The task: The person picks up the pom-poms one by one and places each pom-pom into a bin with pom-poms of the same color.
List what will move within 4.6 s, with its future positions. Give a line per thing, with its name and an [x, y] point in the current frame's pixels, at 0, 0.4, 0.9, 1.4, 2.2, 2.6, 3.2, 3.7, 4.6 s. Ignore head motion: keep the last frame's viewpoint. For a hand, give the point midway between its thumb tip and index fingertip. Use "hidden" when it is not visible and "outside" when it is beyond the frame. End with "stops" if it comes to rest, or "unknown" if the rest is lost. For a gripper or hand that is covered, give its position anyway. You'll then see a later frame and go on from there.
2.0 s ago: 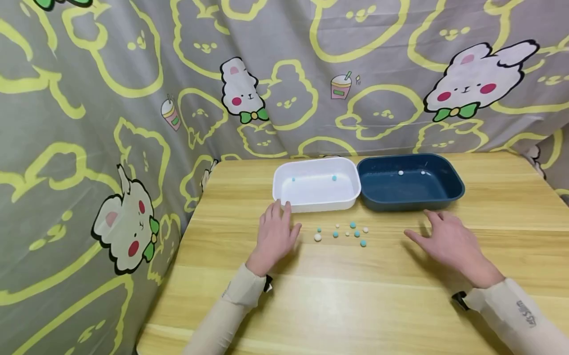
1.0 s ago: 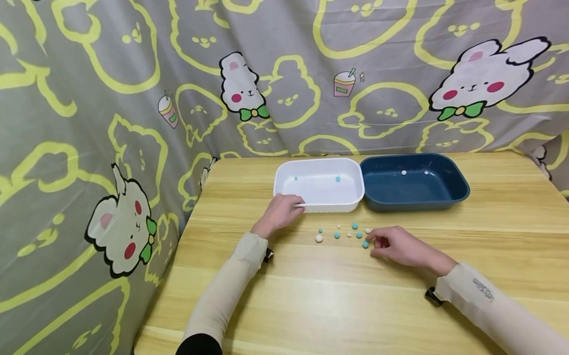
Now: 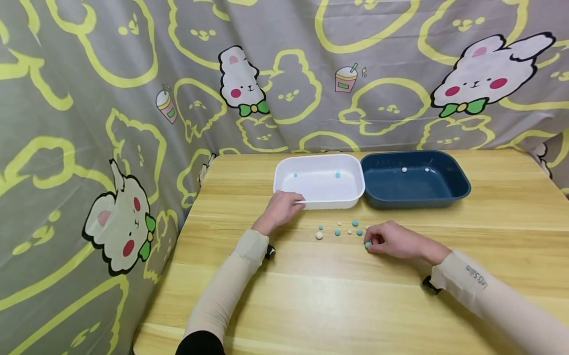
blue pom-pom: [367, 245] [370, 227] [367, 204] [353, 188] [344, 181] [344, 177] [344, 177] [323, 194] [323, 194]
right hand: [369, 249] [373, 230] [368, 207] [355, 191] [346, 182] [345, 179] [344, 177] [347, 180] [360, 228]

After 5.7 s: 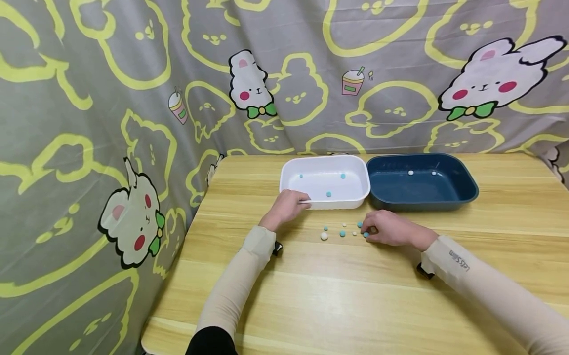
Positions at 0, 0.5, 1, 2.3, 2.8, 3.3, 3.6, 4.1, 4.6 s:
blue pom-pom: [366, 234] [365, 226] [362, 210] [352, 186] [352, 184] [338, 194] stops
right hand: [365, 239] [365, 229] [362, 213] [353, 188] [353, 184] [353, 183] [354, 185] [360, 195] [364, 209]

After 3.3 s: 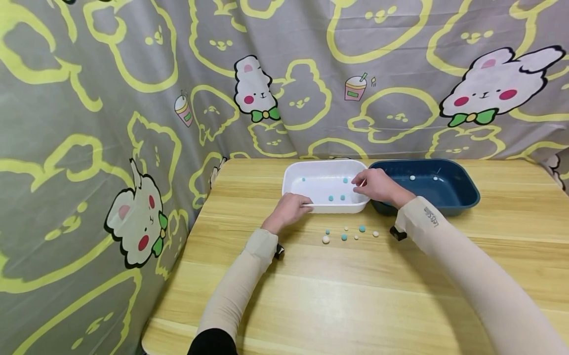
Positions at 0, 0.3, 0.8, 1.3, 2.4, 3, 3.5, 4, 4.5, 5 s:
right hand: [355, 187] [356, 189] [362, 199] [366, 213] [365, 233] [363, 233] [363, 233] [362, 230] [358, 229] [352, 225]

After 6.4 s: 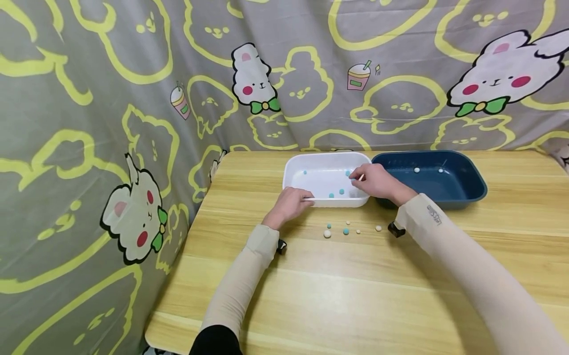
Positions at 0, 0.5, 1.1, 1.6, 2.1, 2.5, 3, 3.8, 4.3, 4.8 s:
blue pom-pom: [346, 232] [346, 232] [346, 232] [346, 233] [346, 233] [345, 218] [342, 195] [337, 181] [338, 179] [337, 186]
right hand: [352, 181] [351, 181] [348, 232] [346, 237] [347, 236] [344, 223] [342, 199] [336, 183] stops

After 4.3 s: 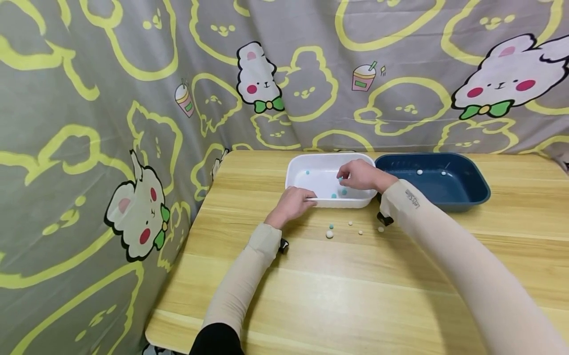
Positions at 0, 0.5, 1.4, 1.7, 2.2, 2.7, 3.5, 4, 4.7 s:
right hand: [340, 182] [339, 180] [347, 188] [340, 211] [333, 229] [329, 235] [331, 234] [332, 232] [334, 225]

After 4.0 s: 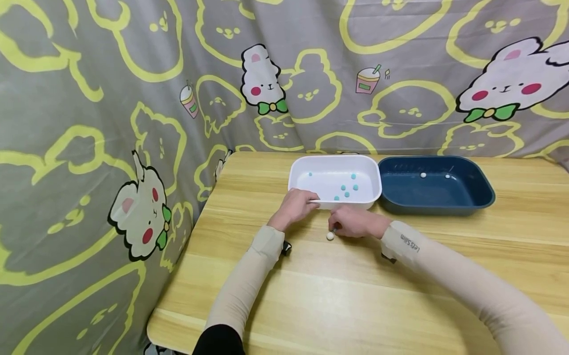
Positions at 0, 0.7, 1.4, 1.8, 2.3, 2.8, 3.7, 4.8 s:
small blue pom-pom: [335, 227] [335, 224] [340, 217] [345, 206] [354, 190] [356, 183] hidden hidden
right hand: [334, 234] [337, 227] [340, 219] [345, 208] [355, 191] [357, 184] [353, 182] [357, 177]

